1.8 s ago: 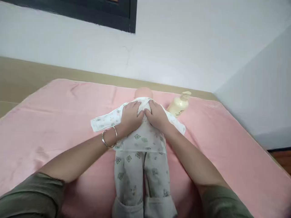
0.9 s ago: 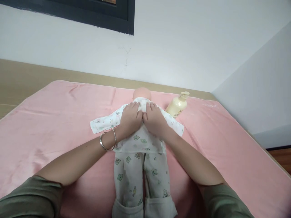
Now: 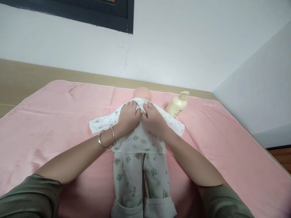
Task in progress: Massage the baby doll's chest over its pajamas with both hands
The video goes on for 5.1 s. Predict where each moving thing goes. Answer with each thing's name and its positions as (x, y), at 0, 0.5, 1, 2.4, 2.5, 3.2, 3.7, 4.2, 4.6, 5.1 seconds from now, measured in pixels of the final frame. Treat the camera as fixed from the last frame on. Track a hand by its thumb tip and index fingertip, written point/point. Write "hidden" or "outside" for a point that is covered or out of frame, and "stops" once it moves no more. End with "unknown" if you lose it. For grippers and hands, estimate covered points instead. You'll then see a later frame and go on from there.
left hand: (137, 108)/(139, 110) (139, 110)/(142, 109) (143, 115)/(144, 111) (137, 110)/(138, 103) (136, 110)/(139, 103) (137, 110)/(139, 104) (137, 110)/(139, 104) (133, 105)/(136, 102) (153, 88)/(164, 91) (173, 76)/(179, 83)
right hand: (143, 112)/(142, 105) (144, 112)/(142, 108) (147, 106)/(145, 106) (145, 108)/(146, 99) (146, 109)/(145, 95) (144, 109)/(141, 101) (143, 109)/(140, 100) (161, 104)/(156, 93) (189, 86)/(189, 72) (178, 90)/(177, 90)

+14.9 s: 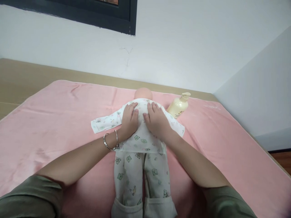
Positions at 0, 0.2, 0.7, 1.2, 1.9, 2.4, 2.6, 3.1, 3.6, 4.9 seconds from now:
left hand: (136, 109)/(139, 104) (136, 109)/(139, 104) (137, 109)/(140, 104) (136, 109)/(140, 104) (137, 110)/(139, 104) (142, 115)/(143, 105) (140, 108)/(141, 103) (144, 114)/(145, 108) (146, 118)/(144, 113) (144, 117)/(145, 114)
right hand: (144, 115)/(147, 104) (139, 127)/(134, 113) (144, 118)/(142, 107) (143, 117)/(145, 105) (139, 125)/(140, 111) (148, 108)/(149, 100) (147, 114)/(148, 106) (148, 111)/(150, 103) stops

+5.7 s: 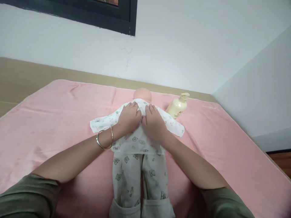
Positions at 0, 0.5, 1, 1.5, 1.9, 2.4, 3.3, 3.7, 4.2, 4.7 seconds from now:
left hand: (138, 111)/(140, 111) (139, 110)/(140, 107) (138, 109)/(140, 106) (141, 113)/(141, 107) (142, 115)/(141, 109) (139, 110)/(139, 110) (144, 119)/(144, 109) (139, 110)/(140, 105) (142, 116)/(145, 112) (140, 112)/(142, 106)
right hand: (144, 116)/(145, 106) (144, 111)/(147, 102) (144, 112)/(146, 102) (144, 113)/(146, 103) (146, 111)/(147, 103) (144, 113)/(143, 105) (148, 108)/(148, 103) (144, 116)/(147, 107) (146, 113)/(146, 105) (145, 111)/(143, 104)

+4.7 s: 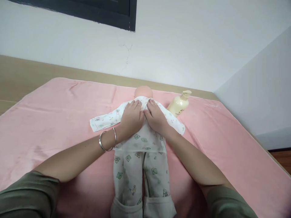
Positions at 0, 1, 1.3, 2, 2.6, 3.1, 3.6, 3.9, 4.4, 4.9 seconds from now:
right hand: (146, 109)/(144, 102) (146, 110)/(147, 102) (143, 116)/(141, 106) (147, 109)/(146, 96) (147, 108)/(146, 96) (141, 112)/(140, 101) (179, 95)/(173, 81) (187, 87)/(190, 79) (178, 93)/(179, 91) (176, 93)/(179, 91)

